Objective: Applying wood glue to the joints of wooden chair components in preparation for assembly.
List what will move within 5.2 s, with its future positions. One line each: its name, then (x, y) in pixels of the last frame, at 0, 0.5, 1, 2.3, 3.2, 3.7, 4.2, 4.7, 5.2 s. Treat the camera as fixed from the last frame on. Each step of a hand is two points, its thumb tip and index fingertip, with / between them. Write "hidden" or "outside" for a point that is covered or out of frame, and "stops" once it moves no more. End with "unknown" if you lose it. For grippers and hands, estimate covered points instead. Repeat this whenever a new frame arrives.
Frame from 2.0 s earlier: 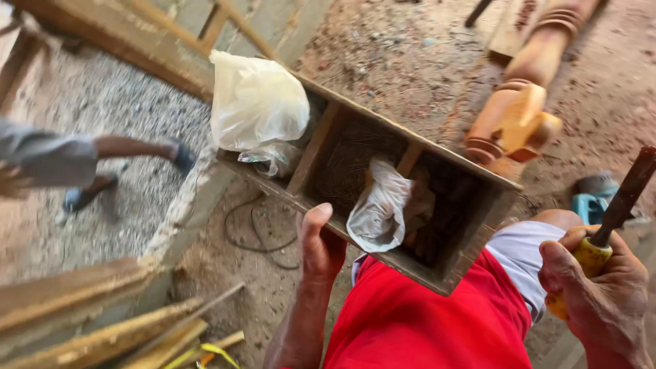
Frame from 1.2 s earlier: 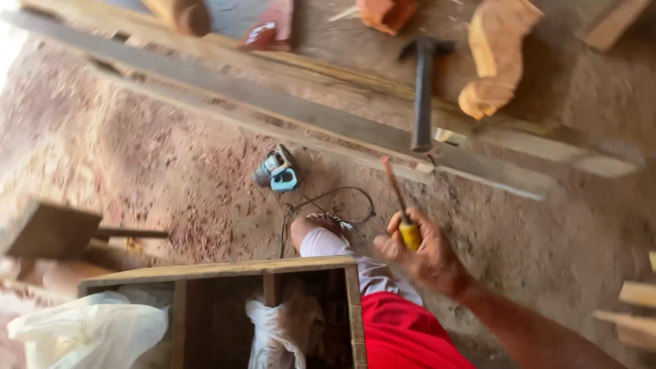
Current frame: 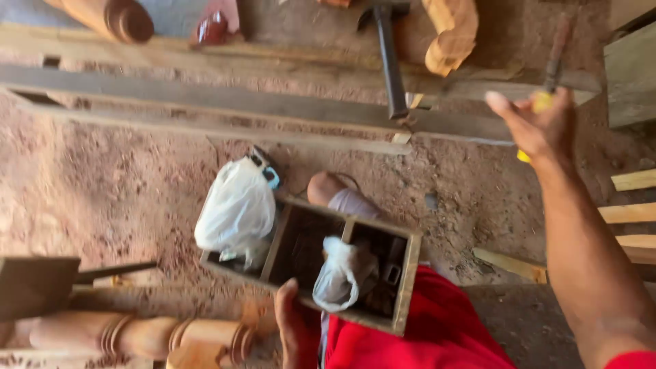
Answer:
wooden compartment box with plastic bags: (313, 256) hidden hidden (499, 41) (496, 36) (496, 36) (496, 36) hidden hidden
yellow-handled chisel: (547, 90) outside (481, 9) (576, 139) (591, 157) (492, 162) (292, 226) outside outside
curved wooden leg piece: (195, 358) (195, 358) (195, 358) (195, 358) (195, 358) (195, 358) (195, 358) (195, 358) outside
curved wooden leg piece: (451, 29) (439, 5) (467, 15) (539, 6) (539, 6) (539, 6) hidden hidden hidden
right hand: (491, 99)/(535, 94) (422, 38)/outside (461, 54)/(492, 21) (531, 133)/(556, 138) (555, 150)/(570, 155) (469, 167)/(476, 167) (304, 244)/(305, 208) (202, 324)/(207, 289) outside

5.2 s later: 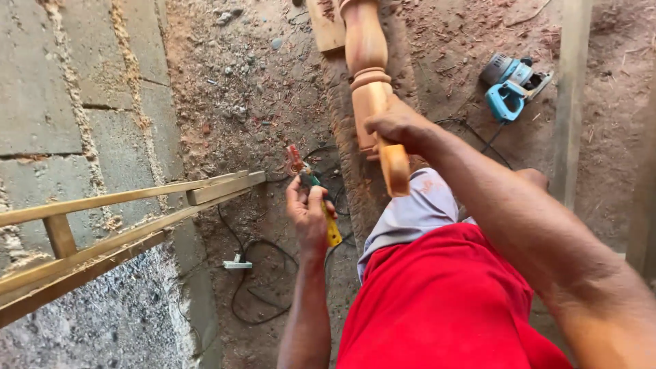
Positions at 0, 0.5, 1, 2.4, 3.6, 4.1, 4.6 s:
yellow-handled chisel: (316, 195) (324, 170) (347, 157) (639, 115) hidden hidden outside
curved wooden leg piece: (391, 149) (411, 141) (445, 153) (605, 214) outside stops
left hand: (317, 187)/(307, 173) (329, 168)/(321, 157) (352, 161)/(345, 145) (621, 125)/(653, 103) unknown
right hand: (367, 126)/(373, 107) (385, 121)/(386, 97) (425, 142)/(428, 100) (646, 213)/(610, 209) outside outside outside

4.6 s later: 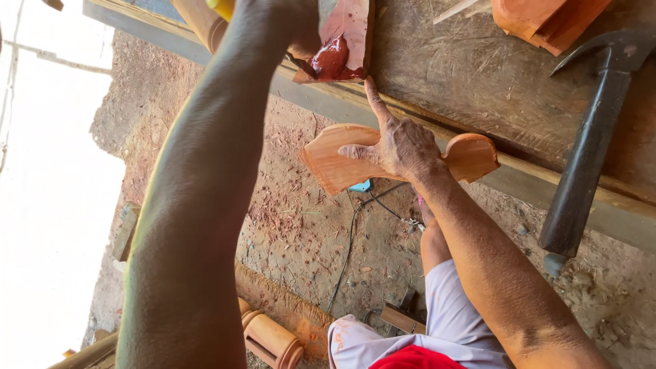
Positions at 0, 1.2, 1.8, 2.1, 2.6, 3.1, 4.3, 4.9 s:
yellow-handled chisel: (222, 7) (293, 94) (279, 101) (276, 86) (285, 120) (305, 133) (331, 173) (346, 204)
curved wooden leg piece: (387, 156) (388, 158) (400, 156) (417, 149) (426, 135) (431, 151) (425, 169) (428, 174)
left hand: (301, 45)/(299, 19) (290, 87)/(299, 86) (282, 76)/(293, 71) (276, 71)/(286, 63) (284, 117)/(299, 108) (302, 135)/(313, 127) (335, 193)/(329, 157) (349, 241)/(343, 202)
right hand: (341, 155)/(372, 76) (341, 159)/(376, 72) (366, 142)/(385, 102) (393, 126)/(407, 90) (409, 109)/(417, 78) (410, 127)/(420, 91) (401, 149)/(413, 111) (409, 156)/(416, 124)

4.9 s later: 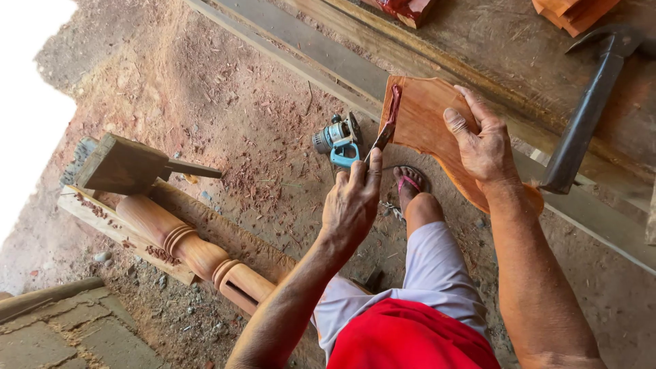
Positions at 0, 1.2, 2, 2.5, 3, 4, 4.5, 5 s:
yellow-handled chisel: (373, 152) (380, 127) (377, 168) (368, 181) (346, 199) (353, 192) (326, 134) outside
curved wooden leg piece: (456, 135) (455, 139) (445, 151) (434, 161) (429, 151) (427, 158) (447, 143) (446, 126)
left hand: (367, 189)/(372, 149) (379, 165)/(382, 119) (373, 205)/(378, 166) (366, 219)/(368, 182) (339, 229)/(344, 198) (353, 197)/(357, 178) (323, 136)/(334, 126) outside
right hand: (445, 113)/(454, 89) (445, 118)/(458, 90) (451, 135)/(462, 108) (441, 141)/(452, 118) (444, 136)/(450, 114) (439, 151)/(456, 123) (466, 125)/(485, 104) (456, 113)/(458, 103)

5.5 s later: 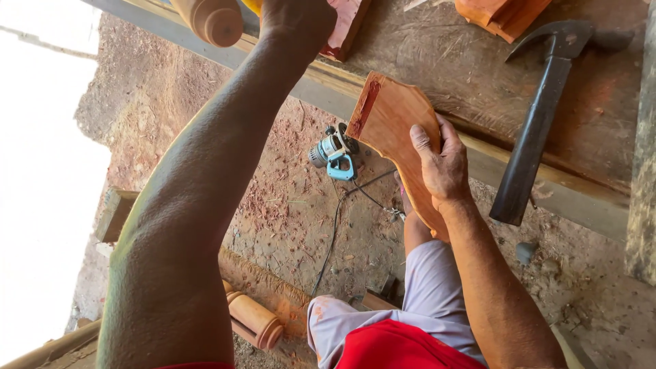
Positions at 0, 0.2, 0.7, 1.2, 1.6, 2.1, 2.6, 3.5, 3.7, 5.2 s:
yellow-handled chisel: (252, 5) (255, 3) outside (270, 0) outside (295, 35) (280, 175) (301, 198) (305, 196) (307, 214)
curved wooden leg piece: (408, 141) (406, 141) (386, 140) (367, 126) (366, 125) (367, 132) (384, 162) (395, 206) (395, 207) (393, 211)
left hand: (312, 36)/(314, 23) (316, 39)/(318, 31) (320, 48)/(318, 43) (331, 43)/(329, 38) (325, 47)/(323, 43) (305, 36)/(305, 37) (283, 190)/(283, 164) (303, 214)/(309, 185) (305, 211)/(311, 184) (308, 239)/(308, 205)
right hand: (415, 129)/(421, 114) (411, 125)/(416, 112) (369, 121)/(388, 77) (337, 112)/(362, 54) (337, 115)/(363, 53) (339, 122)/(364, 59) (386, 150)/(382, 145) (396, 197)/(399, 184) (395, 199)/(400, 184) (392, 205)/(398, 190)

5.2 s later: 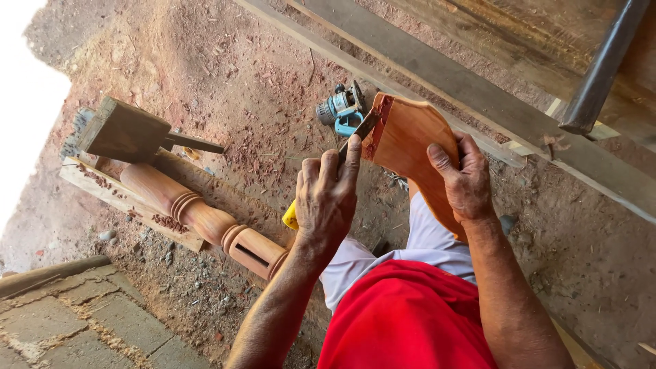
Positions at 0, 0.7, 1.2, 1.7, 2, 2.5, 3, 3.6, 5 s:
yellow-handled chisel: (348, 147) (355, 145) (359, 151) (358, 159) (358, 165) (351, 174) (349, 175) (323, 200) (360, 147)
curved wooden leg piece: (428, 156) (427, 157) (425, 156) (424, 152) (425, 150) (421, 150) (419, 148) (433, 137) (424, 150)
left hand: (343, 175)/(353, 136) (353, 172)/(361, 131) (359, 180)/(364, 140) (356, 188)/(363, 149) (356, 195)/(363, 156) (349, 206)/(352, 169) (347, 205)/(350, 171) (319, 215)/(325, 190) (354, 178)/(360, 140)
right hand: (432, 148)/(434, 137) (427, 153)/(432, 142) (430, 150)/(433, 141) (436, 147)/(437, 141) (438, 146)/(438, 140) (437, 145)/(439, 138) (437, 143)/(437, 138) (449, 121)/(445, 117) (434, 151)/(445, 137)

